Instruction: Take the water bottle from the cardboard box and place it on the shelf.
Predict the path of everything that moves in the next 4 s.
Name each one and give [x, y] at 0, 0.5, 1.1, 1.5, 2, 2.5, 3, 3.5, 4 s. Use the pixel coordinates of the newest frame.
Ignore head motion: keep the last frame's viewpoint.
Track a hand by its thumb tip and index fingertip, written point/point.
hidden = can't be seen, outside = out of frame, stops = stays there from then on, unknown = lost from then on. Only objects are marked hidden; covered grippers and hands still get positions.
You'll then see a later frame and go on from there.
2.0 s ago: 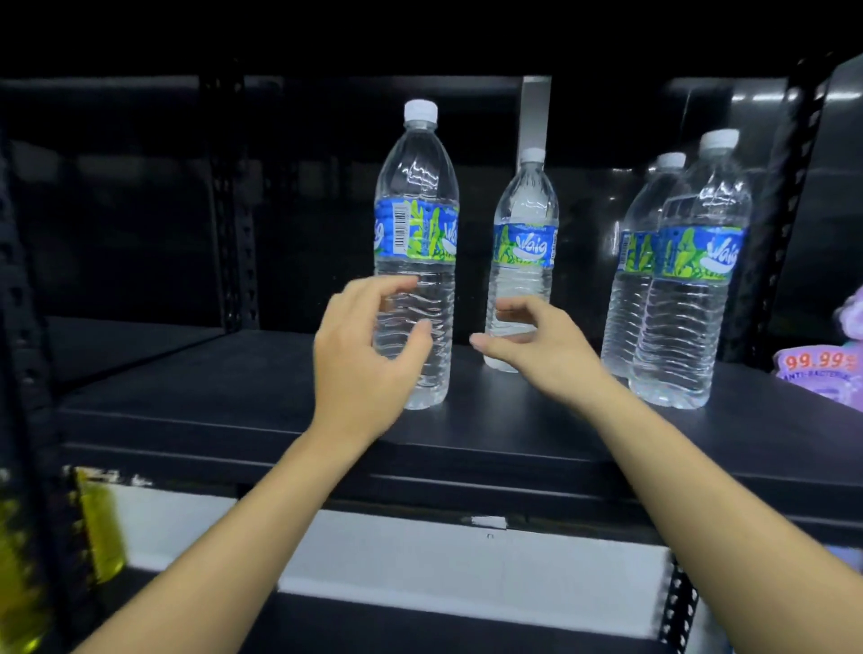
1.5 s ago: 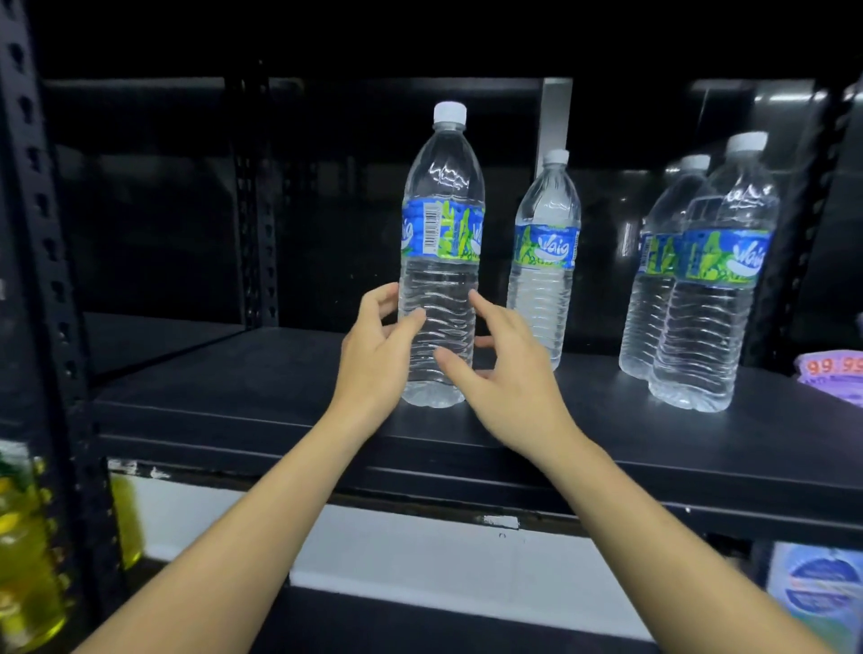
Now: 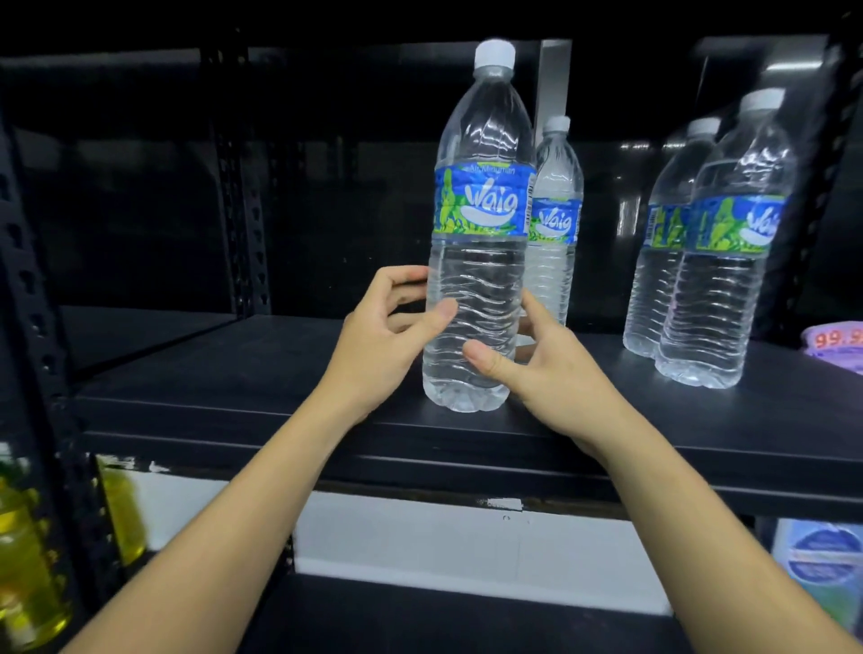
clear water bottle with blue-green label: [479, 236] [566, 240] [571, 242] [558, 242] [554, 242] [552, 241] [556, 242] [556, 242] hidden
left hand: [452, 301]/[432, 274] [545, 326]/[522, 281] [553, 316]/[533, 276] [536, 320]/[522, 274] [527, 340]/[516, 272] [534, 339]/[514, 249] [583, 373]/[573, 295] outside outside
right hand: [464, 348]/[478, 282] [554, 368]/[576, 287] [565, 353]/[573, 290] [546, 345]/[564, 285] [539, 338]/[590, 241] [543, 338]/[595, 246] [616, 348]/[642, 289] outside outside

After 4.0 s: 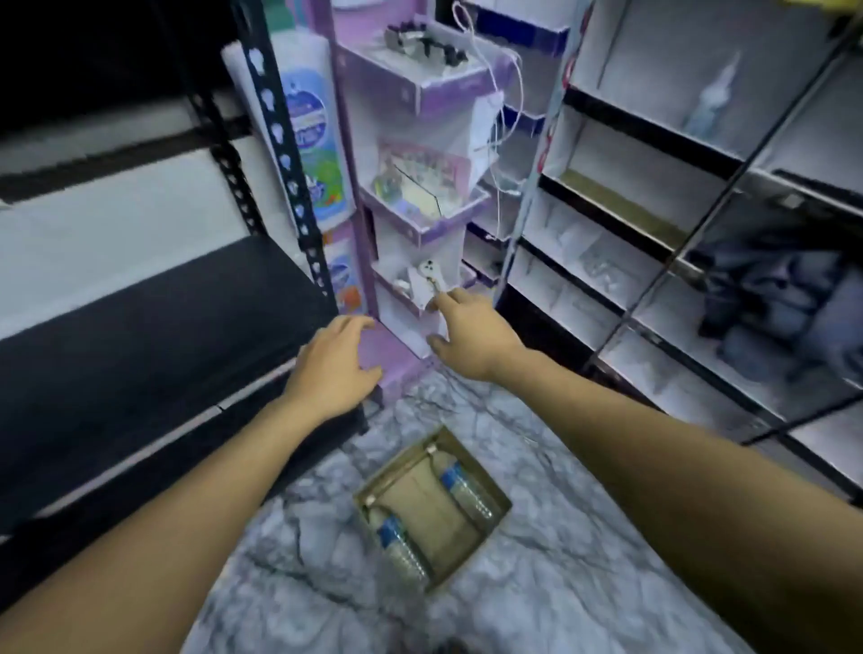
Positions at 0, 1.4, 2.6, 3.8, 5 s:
clear water bottle with blue-green label: [398, 545] [402, 537] [437, 537] [415, 483] hidden
clear water bottle with blue-green label: [462, 488] [455, 488] [466, 517] [440, 477] hidden
left hand: [382, 366]/[368, 322] [432, 529]/[396, 518] [450, 529]/[416, 510] [427, 479]/[391, 458] unknown
right hand: [429, 334]/[434, 304] [449, 507]/[456, 473] [452, 514]/[457, 493] [430, 475]/[439, 450] unknown

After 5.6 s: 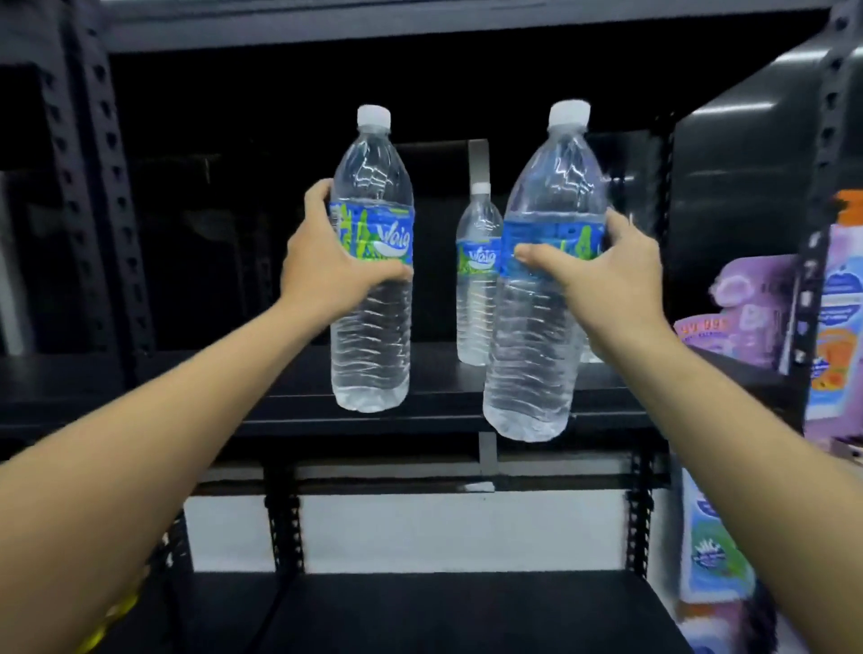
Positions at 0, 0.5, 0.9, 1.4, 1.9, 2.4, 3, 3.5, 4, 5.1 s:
clear water bottle with blue-green label: [372, 264] [289, 283] [285, 284] [285, 282] [285, 282] [285, 282] [285, 282] [285, 282] [285, 282] [293, 283]
clear water bottle with blue-green label: [549, 276] [385, 275] [370, 279] [359, 280] [358, 279] [360, 280] [371, 281] [366, 280] [366, 280] [341, 281]
left hand: [411, 270]/[339, 189] [310, 285]/[262, 229] [305, 287]/[246, 240] [317, 301]/[287, 259] [369, 334]/[346, 287] [361, 334]/[348, 294] [354, 380]/[353, 387] [354, 378]/[353, 386] [354, 378]/[353, 383] [276, 322]/[267, 307]
right hand: [519, 255]/[552, 228] [343, 249]/[412, 226] [347, 256]/[405, 230] [372, 306]/[380, 297] [373, 317]/[375, 310] [372, 329]/[394, 312] [377, 325]/[384, 315] [370, 321]/[374, 315] [368, 318]/[396, 290] [300, 342]/[318, 316]

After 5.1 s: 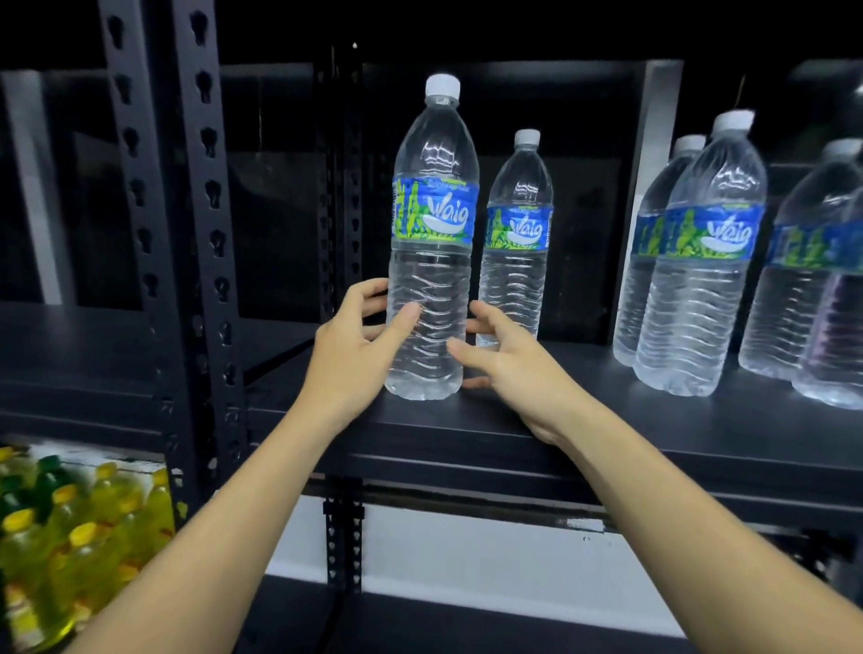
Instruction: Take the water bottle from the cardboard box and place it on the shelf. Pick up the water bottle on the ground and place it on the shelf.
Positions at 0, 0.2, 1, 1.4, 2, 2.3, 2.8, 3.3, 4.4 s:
clear water bottle with blue-green label: [433, 245] [437, 245] [534, 250] [543, 251] [540, 252] [539, 250] [534, 250] [535, 251] [844, 272]
left hand: [420, 305]/[396, 279] [431, 319]/[405, 281] [527, 337]/[497, 293] [533, 329]/[513, 292] [530, 328]/[512, 284] [528, 327]/[518, 280] [517, 324]/[511, 278] [517, 325]/[509, 282] outside
right hand: [445, 338]/[460, 299] [435, 343]/[459, 310] [524, 351]/[524, 309] [531, 347]/[529, 314] [531, 342]/[528, 309] [530, 341]/[526, 306] [526, 338]/[533, 305] [524, 334]/[553, 314] outside

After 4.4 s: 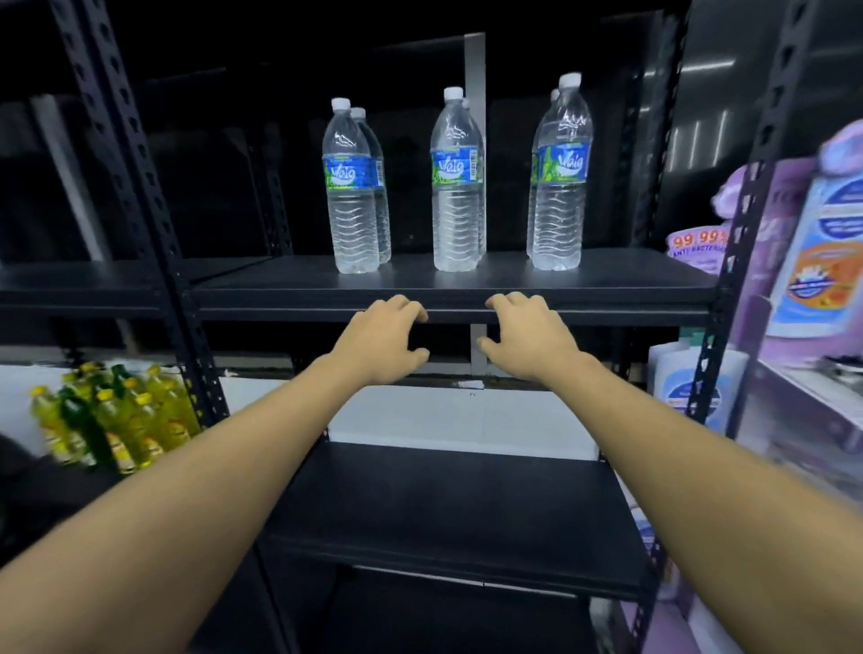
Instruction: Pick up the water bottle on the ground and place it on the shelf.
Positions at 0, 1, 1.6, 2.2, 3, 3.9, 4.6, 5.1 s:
clear water bottle with blue-green label: hidden outside outside outside outside [322, 633] [372, 482] [390, 464]
clear water bottle with blue-green label: hidden outside outside outside outside [382, 611] [442, 476] [446, 469]
left hand: [428, 349]/[423, 316] outside/[257, 636] outside outside outside [338, 626]/[307, 590] [385, 473]/[365, 444] [401, 458]/[373, 433]
right hand: [479, 338]/[492, 302] [337, 625]/[346, 580] outside outside outside [361, 610]/[386, 571] [426, 466]/[450, 452] [427, 466]/[459, 438]

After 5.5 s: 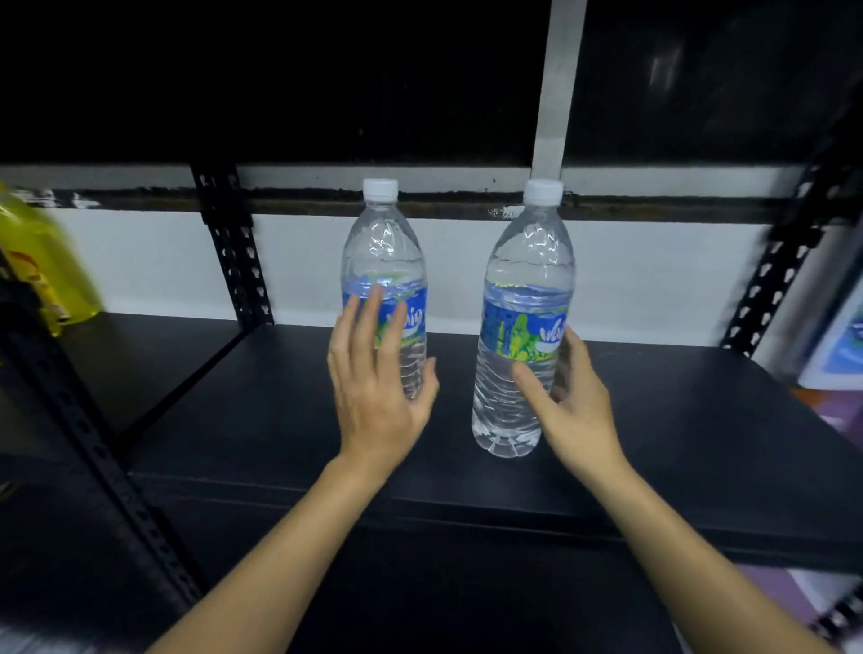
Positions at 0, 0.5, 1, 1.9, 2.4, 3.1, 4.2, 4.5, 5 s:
clear water bottle with blue-green label: [523, 326] [523, 327] [534, 326] [641, 300] [661, 279] stops
left hand: [429, 354]/[400, 304] [514, 408]/[477, 376] [509, 402]/[491, 356] [542, 467]/[524, 421] [544, 465]/[526, 420] [544, 465]/[528, 420] [389, 390]/[349, 363] [380, 386]/[349, 373] [375, 386]/[361, 360]
right hand: [513, 366]/[542, 321] [553, 386]/[540, 374] [522, 409]/[554, 379] [622, 378]/[640, 348] [641, 348]/[650, 320] [642, 345]/[657, 321] [427, 383]/[433, 367] [407, 395]/[414, 361] [407, 399]/[419, 368]

